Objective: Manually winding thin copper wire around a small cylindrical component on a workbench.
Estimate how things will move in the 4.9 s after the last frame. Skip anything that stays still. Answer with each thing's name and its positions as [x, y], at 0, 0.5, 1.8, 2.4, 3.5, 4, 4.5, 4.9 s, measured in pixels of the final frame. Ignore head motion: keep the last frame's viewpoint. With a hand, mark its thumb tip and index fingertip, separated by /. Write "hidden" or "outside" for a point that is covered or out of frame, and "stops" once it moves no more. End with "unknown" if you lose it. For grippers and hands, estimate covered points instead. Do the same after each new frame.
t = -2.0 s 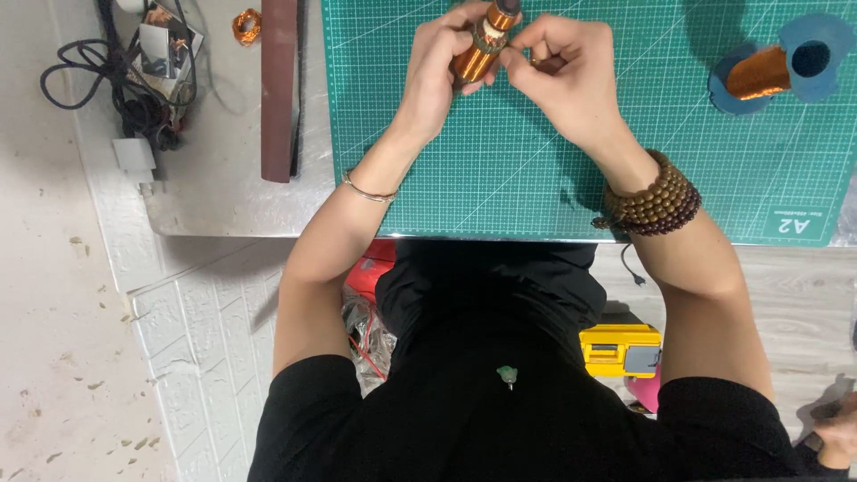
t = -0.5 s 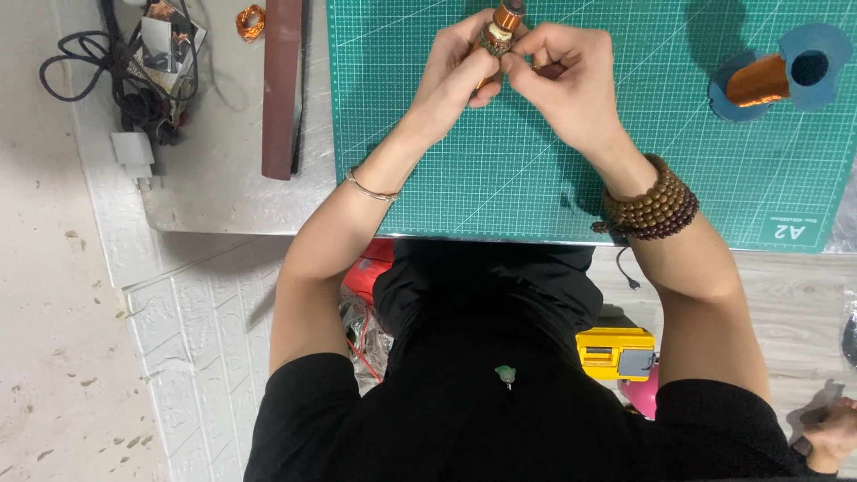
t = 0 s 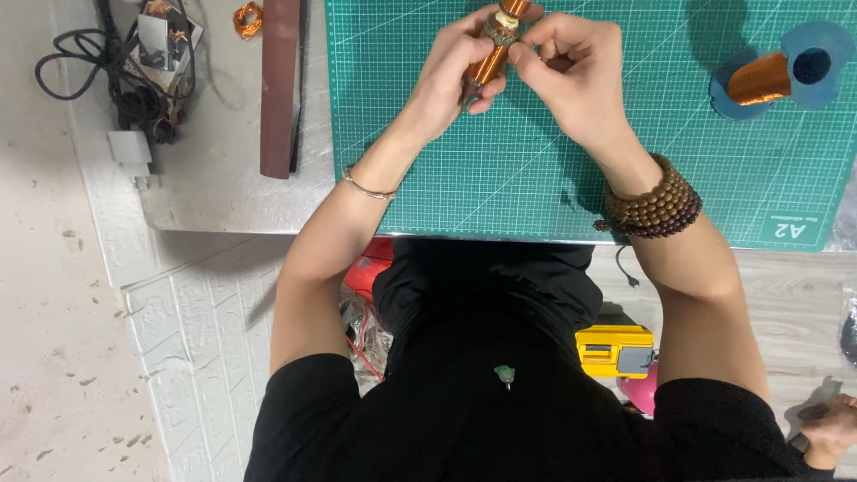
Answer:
left hand: [491, 43]/[535, 15] [491, 37]/[506, 49] [485, 38]/[464, 76] [494, 64]/[484, 55] [498, 34]/[499, 61] [492, 46]/[500, 54] [499, 55]/[502, 58] [499, 39]/[499, 53]
right hand: [512, 44]/[519, 67] [516, 35]/[536, 69] [509, 45]/[540, 77] [509, 46]/[544, 77] [514, 38]/[546, 69] [507, 45]/[509, 73] [509, 49]/[516, 76] [519, 44]/[534, 77]

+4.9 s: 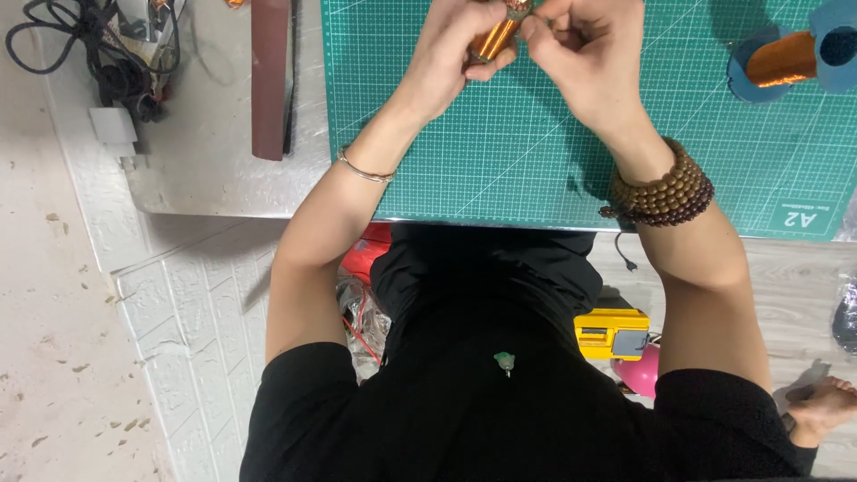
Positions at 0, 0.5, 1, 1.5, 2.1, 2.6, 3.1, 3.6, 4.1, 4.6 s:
copper-wound cylindrical component: [499, 29] [506, 24] [506, 27] [506, 5] [515, 21] [510, 28] [510, 24] [504, 15] [501, 15] [503, 27]
left hand: [509, 9]/[509, 25] outside/[523, 4] [501, 7]/outside [522, 14]/outside [515, 4]/outside [510, 15]/[524, 0] outside/[524, 2] [505, 15]/[523, 19] [504, 29]/[516, 26] [503, 7]/[509, 26]
right hand: [529, 16]/[545, 52] [531, 7]/[549, 41] [535, 6]/[542, 28] outside/[547, 47] [535, 0]/[568, 49] [543, 12]/[552, 38] [538, 3]/[552, 33] [521, 25]/[514, 46] [517, 22]/[513, 51] [528, 12]/[541, 50]

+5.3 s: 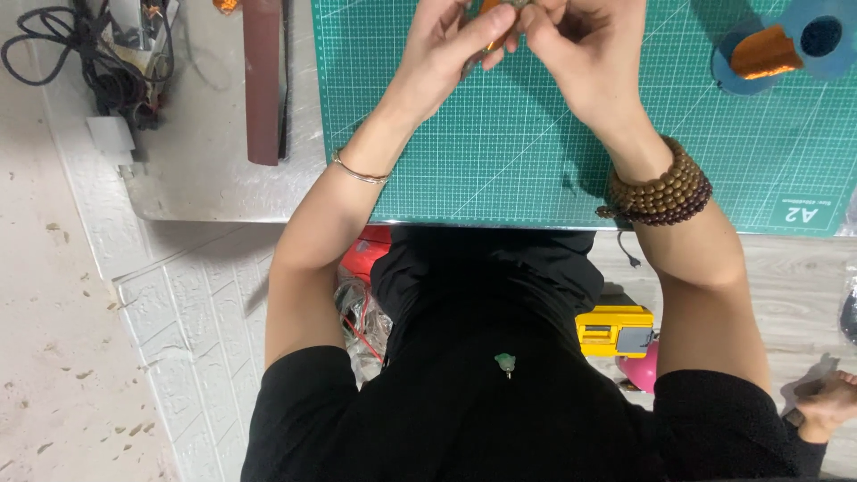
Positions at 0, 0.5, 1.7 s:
blue spool of copper wire: [774, 50] [777, 47] [750, 41]
left hand: [509, 12]/[521, 7] [502, 1]/outside [492, 2]/[514, 13]
right hand: outside/[531, 47] outside/[533, 38] outside/[550, 33]

